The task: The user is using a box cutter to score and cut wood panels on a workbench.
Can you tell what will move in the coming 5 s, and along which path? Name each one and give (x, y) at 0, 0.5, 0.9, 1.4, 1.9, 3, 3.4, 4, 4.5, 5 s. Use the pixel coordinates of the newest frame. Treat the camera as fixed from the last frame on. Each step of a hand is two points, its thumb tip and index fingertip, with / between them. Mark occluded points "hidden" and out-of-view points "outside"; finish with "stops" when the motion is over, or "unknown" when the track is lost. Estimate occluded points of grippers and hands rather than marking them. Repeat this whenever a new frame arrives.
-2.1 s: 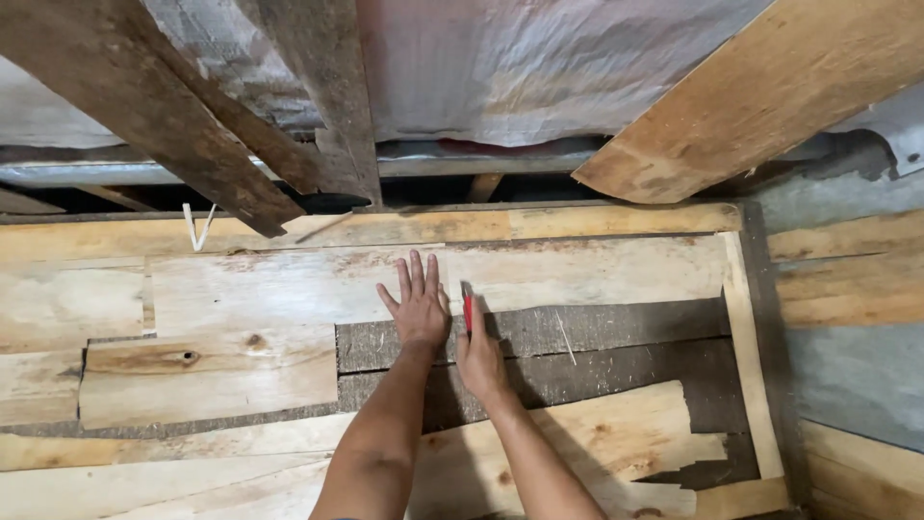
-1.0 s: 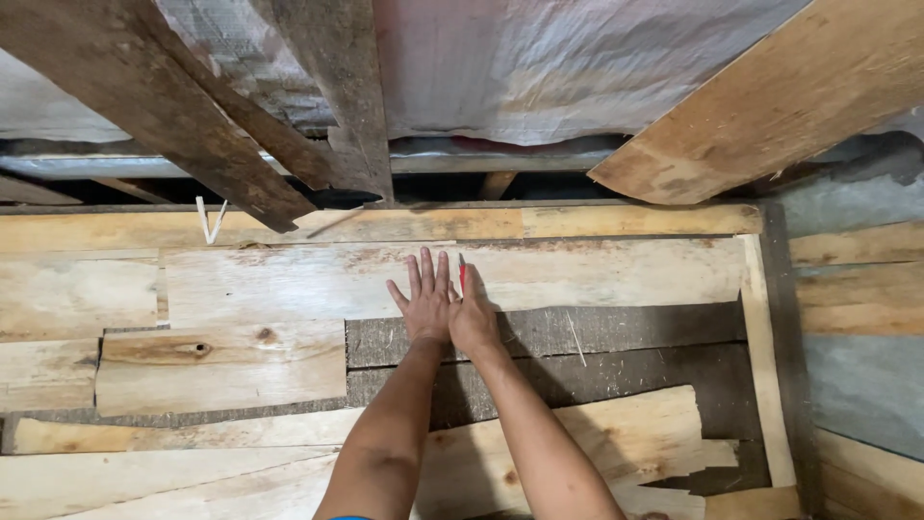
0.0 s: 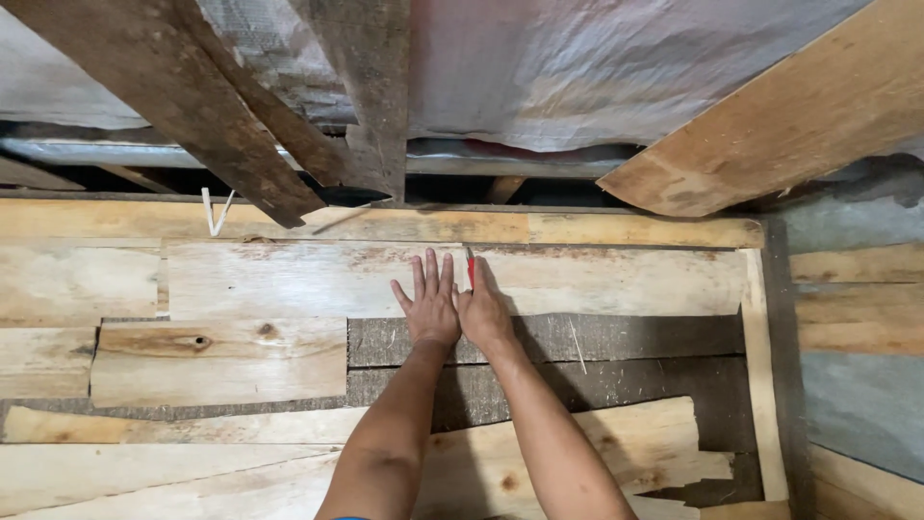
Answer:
red box cutter: (471, 270) (469, 270) (469, 265) (471, 280) (478, 280) (469, 264) (469, 269) (471, 306) (475, 277) (471, 268)
right hand: (467, 293)/(486, 259) (463, 293)/(482, 257) (464, 288)/(483, 254) (464, 299)/(482, 268) (474, 300)/(493, 263) (466, 288)/(483, 254) (461, 289)/(482, 257) (467, 333)/(483, 295) (473, 295)/(486, 260) (462, 288)/(484, 255)

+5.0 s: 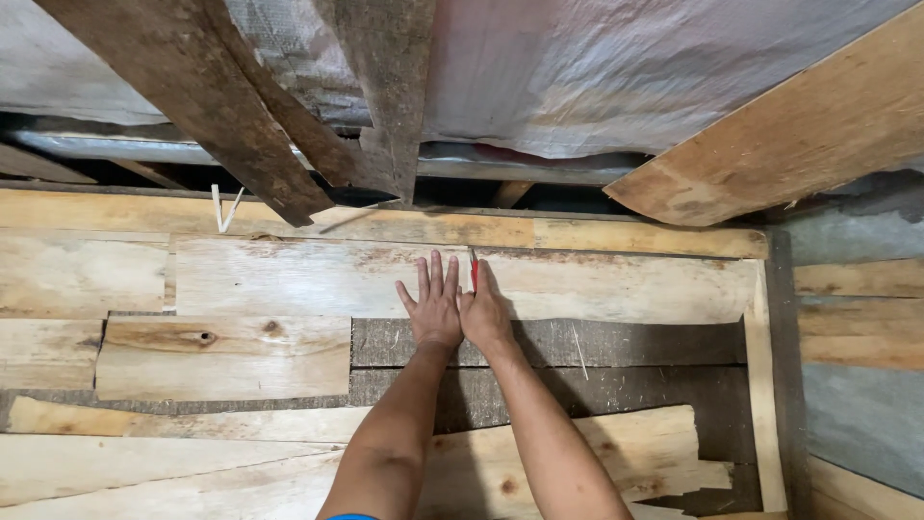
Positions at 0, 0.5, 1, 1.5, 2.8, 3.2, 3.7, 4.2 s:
red box cutter: (475, 273) (474, 272) (472, 283) (473, 324) (475, 327) (474, 337) (489, 332) (476, 276)
right hand: (466, 292)/(489, 260) (464, 291)/(486, 259) (465, 305)/(483, 273) (468, 353)/(488, 311) (469, 353)/(488, 315) (467, 367)/(487, 325) (482, 357)/(504, 318) (468, 295)/(489, 259)

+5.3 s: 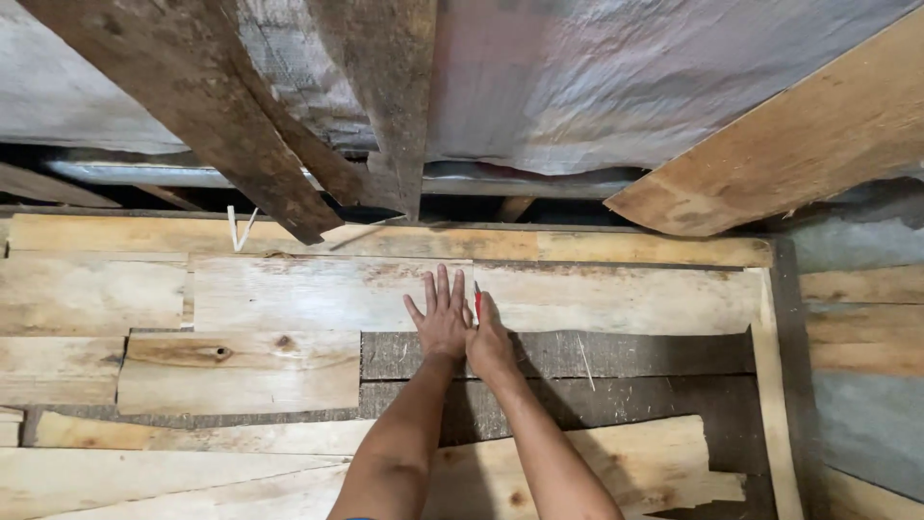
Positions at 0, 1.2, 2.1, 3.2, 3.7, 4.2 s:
red box cutter: (478, 303) (501, 362) (499, 374) (486, 369) stops
whitish veneer sheet with a small hole: (333, 295) (333, 295) (351, 308) (374, 431) (382, 411) (382, 411)
left hand: (464, 307)/(458, 272) (427, 331)/(412, 324) (411, 330)/(412, 331) (503, 406)/(487, 393) (539, 356)/(521, 320) (537, 353)/(529, 314)
right hand: (475, 329)/(490, 293) (496, 375)/(507, 368) (490, 383)/(504, 372) (581, 356)/(577, 351) (593, 317)/(585, 319) (582, 313)/(576, 320)

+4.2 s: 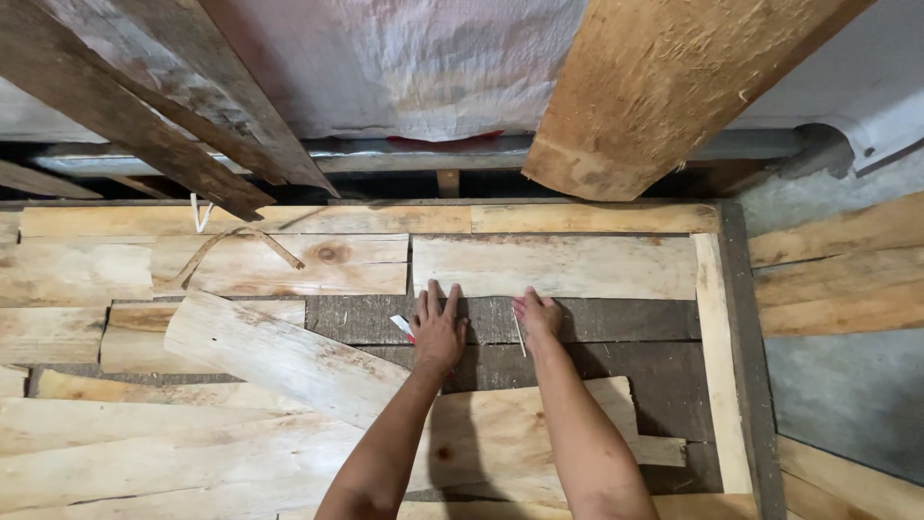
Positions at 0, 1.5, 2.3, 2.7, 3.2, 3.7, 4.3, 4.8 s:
red box cutter: (409, 332) (409, 332) (409, 332) (409, 332) (410, 336) (443, 363) (538, 288) (535, 286)
left hand: (463, 322)/(454, 285) (474, 322)/(460, 283) (473, 322)/(457, 282) (462, 292)/(453, 277) (456, 290)/(467, 260) (457, 281)/(460, 257) (452, 285)/(471, 255) (502, 287)/(493, 254)
right hand: (528, 288)/(524, 295) (524, 286)/(519, 295) (523, 285)/(517, 295) (521, 287)/(519, 302) (438, 353)/(437, 337) (440, 361)/(446, 351) (544, 296)/(543, 279) (546, 302)/(541, 285)

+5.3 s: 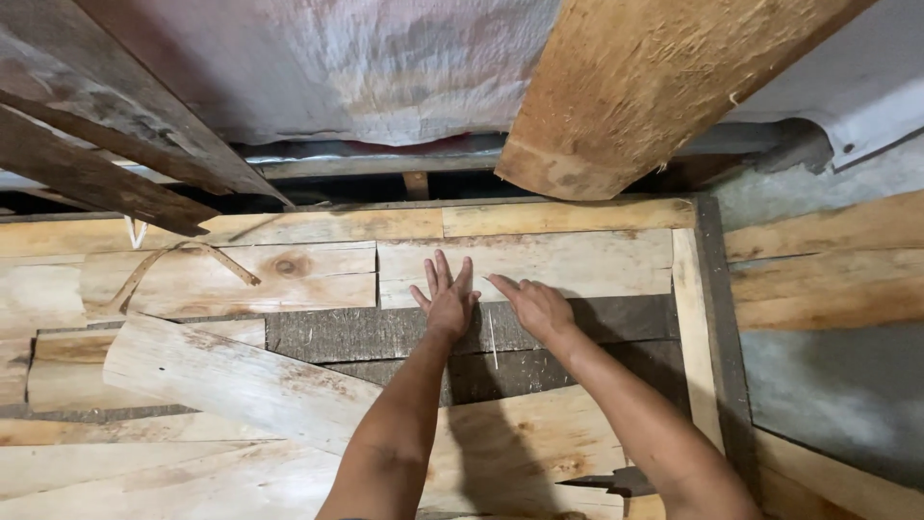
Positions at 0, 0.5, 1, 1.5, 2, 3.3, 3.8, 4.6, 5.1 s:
red box cutter: (498, 283) (495, 281) (519, 294) (530, 302) (548, 273) (589, 298) (605, 304) (562, 319) (507, 389)
left hand: (478, 295)/(468, 259) (477, 291)/(467, 260) (480, 291)/(469, 260) (477, 293)/(468, 259) (478, 292)/(469, 258) (524, 286)/(517, 256) (524, 287)/(517, 255) (511, 300)/(499, 268) (446, 380)/(436, 358)
right hand: (516, 301)/(492, 273) (515, 302)/(492, 274) (542, 311)/(517, 285) (550, 324)/(529, 294) (570, 293)/(549, 263) (606, 324)/(589, 287) (610, 323)/(613, 301) (564, 332)/(566, 315) (505, 396)/(512, 393)

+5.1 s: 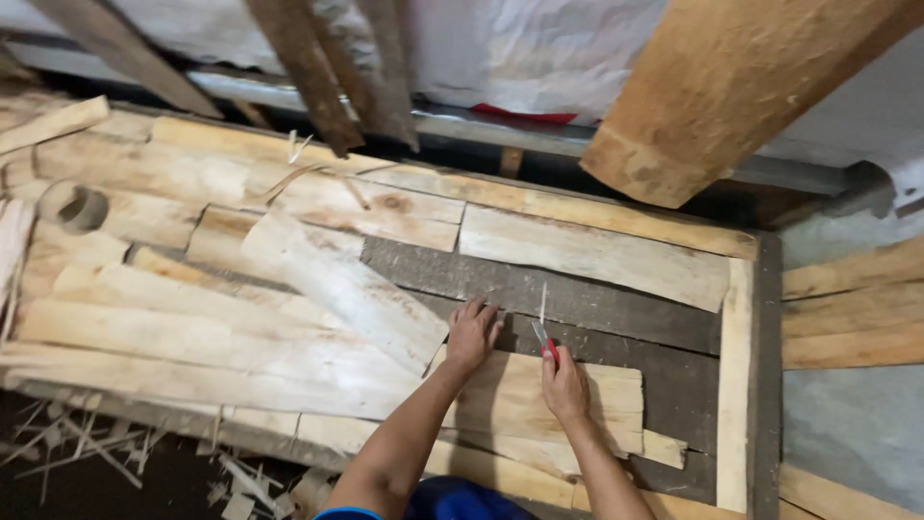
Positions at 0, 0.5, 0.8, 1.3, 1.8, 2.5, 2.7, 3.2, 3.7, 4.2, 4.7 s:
red box cutter: (550, 348) (470, 344) (450, 342) (459, 347) (554, 356) (589, 336) (588, 331) (595, 334) (602, 323) (501, 301) (402, 297)
whitish veneer sheet with a small hole: (346, 295) (337, 291) (335, 289) (341, 288) (411, 318) (470, 316) (471, 315) (472, 293) (477, 288) (450, 278) (450, 278)
left hand: (498, 325)/(495, 305) (379, 322)/(372, 304) (360, 322)/(347, 304) (355, 322)/(347, 304) (375, 326)/(350, 310) (448, 348)/(434, 315) (449, 348)/(433, 315) (444, 328)/(438, 291) (440, 326)/(432, 289) (373, 307)/(363, 279) (321, 291)/(317, 254)
right hand: (546, 353)/(553, 356) (457, 350)/(461, 347) (434, 338)/(435, 346) (446, 340)/(452, 340) (537, 350)/(538, 347) (565, 347)/(586, 341) (566, 341)/(590, 334) (575, 331)/(584, 326) (583, 321)/(595, 318) (482, 304)/(498, 300) (387, 310)/(399, 301)

